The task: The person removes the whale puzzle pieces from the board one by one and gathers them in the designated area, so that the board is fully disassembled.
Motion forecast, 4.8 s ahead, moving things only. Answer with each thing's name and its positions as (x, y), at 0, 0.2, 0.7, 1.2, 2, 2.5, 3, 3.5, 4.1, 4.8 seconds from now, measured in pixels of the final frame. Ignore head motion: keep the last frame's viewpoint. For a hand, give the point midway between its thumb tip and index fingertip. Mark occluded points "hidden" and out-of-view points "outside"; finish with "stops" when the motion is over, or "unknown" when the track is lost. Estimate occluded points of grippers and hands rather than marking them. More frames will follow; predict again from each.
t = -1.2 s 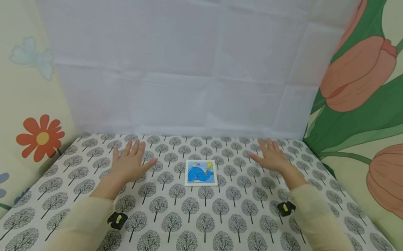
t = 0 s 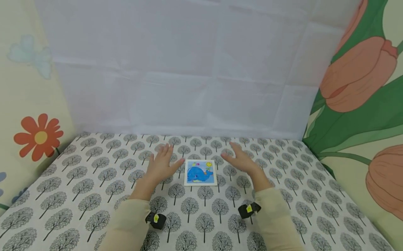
left hand: (166, 151) (171, 152) (181, 156) (185, 160) (192, 169) (193, 172) stops
right hand: (213, 147) (209, 149) (202, 153) (199, 157) (199, 161) stops

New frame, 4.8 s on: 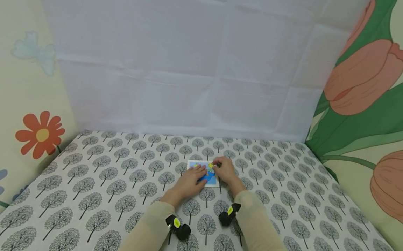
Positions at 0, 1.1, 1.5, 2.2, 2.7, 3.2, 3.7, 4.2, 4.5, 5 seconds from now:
right hand: (200, 164) (201, 164) (201, 163) (200, 163) (201, 163) (201, 161) (201, 160) (202, 158) (203, 157) (208, 157)

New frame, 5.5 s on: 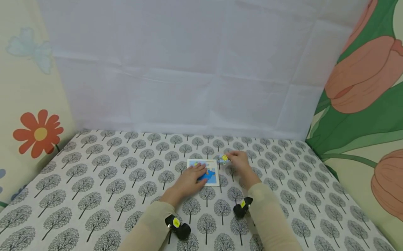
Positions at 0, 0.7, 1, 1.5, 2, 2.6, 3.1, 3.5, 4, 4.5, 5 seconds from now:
puzzle piece with yellow sun: (224, 159) (239, 156) (243, 157) (248, 157) (254, 157) (258, 159) (263, 162) stops
right hand: (214, 153) (228, 151) (232, 152) (237, 153) (242, 153) (247, 155) (251, 157) stops

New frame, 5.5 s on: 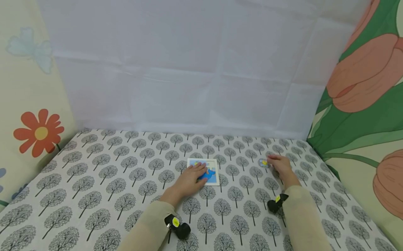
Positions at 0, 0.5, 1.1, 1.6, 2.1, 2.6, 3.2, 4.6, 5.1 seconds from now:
right hand: (254, 156) (252, 153) (239, 151) (228, 150) (217, 151) (205, 154) (197, 158) (196, 163) (195, 163)

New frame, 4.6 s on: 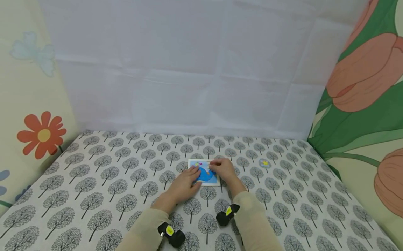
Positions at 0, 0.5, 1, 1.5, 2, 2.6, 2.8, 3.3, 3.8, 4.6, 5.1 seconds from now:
puzzle piece with pink spot: (203, 164) (203, 164) (203, 163) (204, 163) (203, 163) (204, 162) (205, 161) (210, 158) (217, 157) (228, 155) (238, 155)
right hand: (196, 163) (196, 163) (196, 162) (195, 161) (194, 161) (196, 159) (197, 159) (202, 157) (209, 155) (220, 153) (229, 153)

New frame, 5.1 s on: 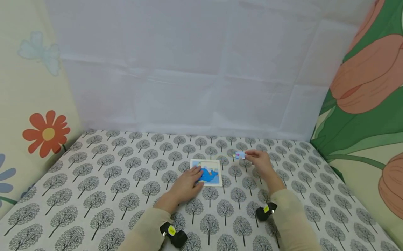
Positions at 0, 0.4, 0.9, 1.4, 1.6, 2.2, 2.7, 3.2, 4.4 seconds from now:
puzzle piece with pink spot: (240, 155) (245, 156) (253, 157) (258, 159) (258, 160) (255, 163) stops
right hand: (231, 154) (237, 154) (245, 155) (249, 157) (249, 158) (247, 160) (246, 161) (246, 161) (246, 157)

